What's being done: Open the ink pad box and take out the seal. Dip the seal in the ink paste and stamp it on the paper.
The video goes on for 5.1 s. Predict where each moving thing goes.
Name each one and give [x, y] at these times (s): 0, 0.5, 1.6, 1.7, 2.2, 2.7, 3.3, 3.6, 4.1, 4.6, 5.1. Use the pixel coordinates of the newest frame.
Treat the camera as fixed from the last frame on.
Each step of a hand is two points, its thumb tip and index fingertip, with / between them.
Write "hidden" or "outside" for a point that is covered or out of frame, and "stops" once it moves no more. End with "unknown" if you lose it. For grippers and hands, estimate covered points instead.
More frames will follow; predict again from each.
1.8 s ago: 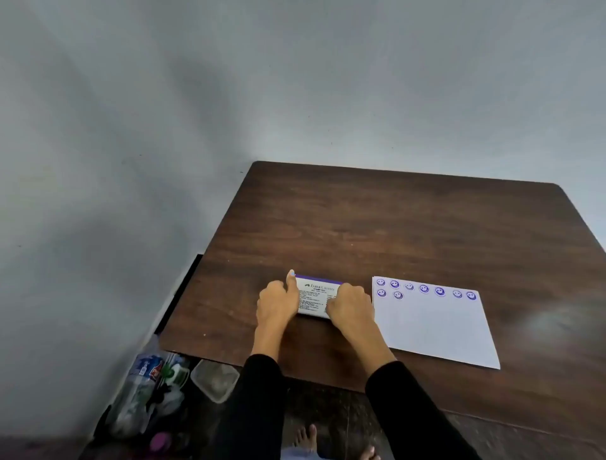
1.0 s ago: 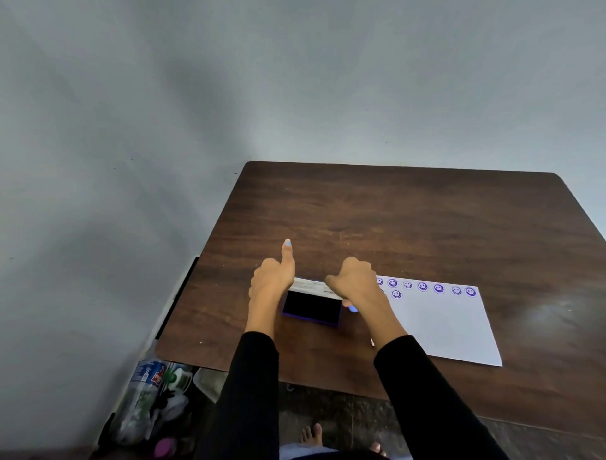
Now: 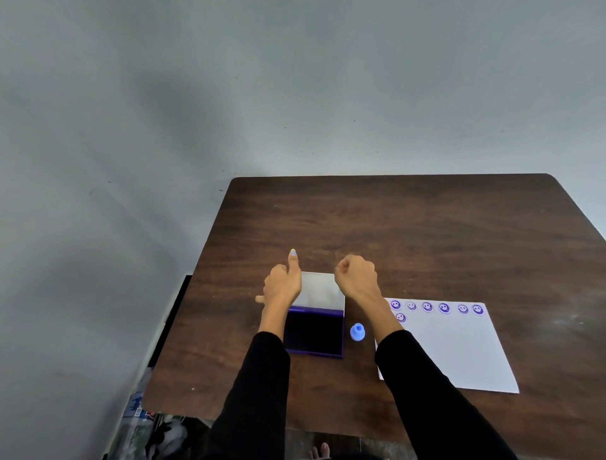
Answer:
small blue seal stamp: [358, 330] [358, 330] [354, 317] [355, 317] [358, 309] [359, 308] [379, 290] [381, 287] [350, 299] [321, 318] [315, 327]
round blue stamp cap: [357, 336] [357, 336] [349, 326] [350, 327] [353, 324] [355, 324] [368, 345] stops
left hand: [288, 251]/[292, 278] [308, 281]/[302, 279] [360, 321]/[349, 309] [361, 320]/[350, 312] [363, 318]/[350, 312] [364, 322]/[350, 311] [372, 345]/[353, 316] [348, 332]/[291, 303] [347, 364]/[273, 324] [340, 359]/[277, 326] [333, 356]/[277, 327]
right hand: [344, 269]/[339, 271] [355, 291]/[352, 284] [354, 311]/[367, 315] [355, 311]/[368, 314] [356, 313]/[361, 301] [361, 315]/[361, 307] [385, 292]/[379, 290] [384, 289]/[375, 289] [352, 299]/[346, 296] [322, 320]/[322, 308] [313, 332]/[314, 316]

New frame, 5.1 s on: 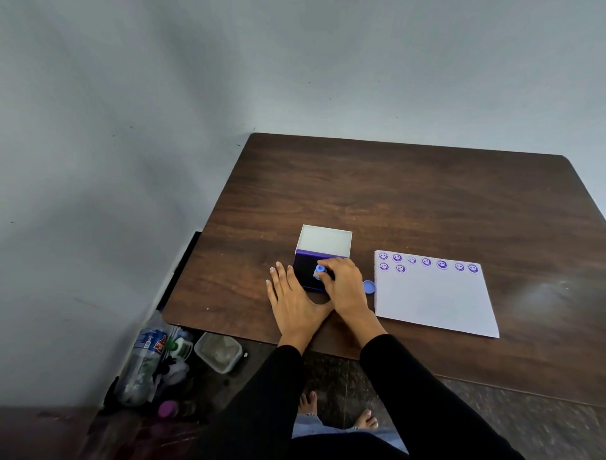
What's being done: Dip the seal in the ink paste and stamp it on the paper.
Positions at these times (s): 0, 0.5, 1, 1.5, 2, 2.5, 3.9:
small blue seal stamp: [320, 271] [320, 271] [368, 237] [437, 261] [447, 269] [426, 264] [414, 270]
left hand: [335, 293]/[286, 266] [334, 294]/[288, 266] [366, 316]/[352, 268] [389, 292]/[374, 254] [394, 302]/[381, 253] stops
right hand: [319, 271]/[321, 259] [319, 271]/[321, 261] [367, 235]/[374, 232] [442, 258]/[438, 260] [453, 270]/[448, 270] [426, 262]/[433, 258] [409, 267]/[421, 263]

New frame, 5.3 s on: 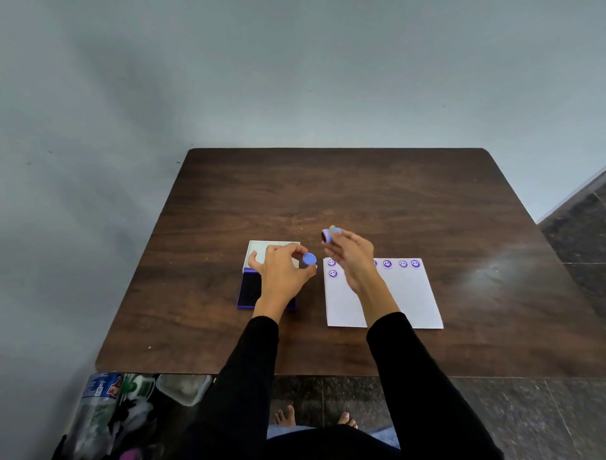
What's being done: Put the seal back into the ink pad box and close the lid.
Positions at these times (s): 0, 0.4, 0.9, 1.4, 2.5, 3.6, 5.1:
purple ink pad box with white hinged lid: [256, 272] [256, 272] [256, 272] [256, 272] [272, 273] [261, 294] [271, 289]
small blue seal stamp: [330, 234] [305, 246] [303, 245] [303, 249] [315, 274] hidden [313, 285]
round blue stamp cap: [310, 259] [296, 250] [296, 247] [297, 251] [314, 280] hidden [311, 291]
left hand: [312, 261]/[307, 252] [300, 250]/[298, 244] [298, 246]/[293, 239] [297, 252]/[294, 246] [249, 229]/[239, 238] [227, 238]/[227, 268] [254, 260]/[238, 277]
right hand: [330, 231]/[327, 230] [303, 243]/[300, 241] [301, 245]/[297, 243] [297, 249]/[297, 247] [297, 245]/[304, 236] [294, 281]/[291, 282] [314, 286]/[307, 275]

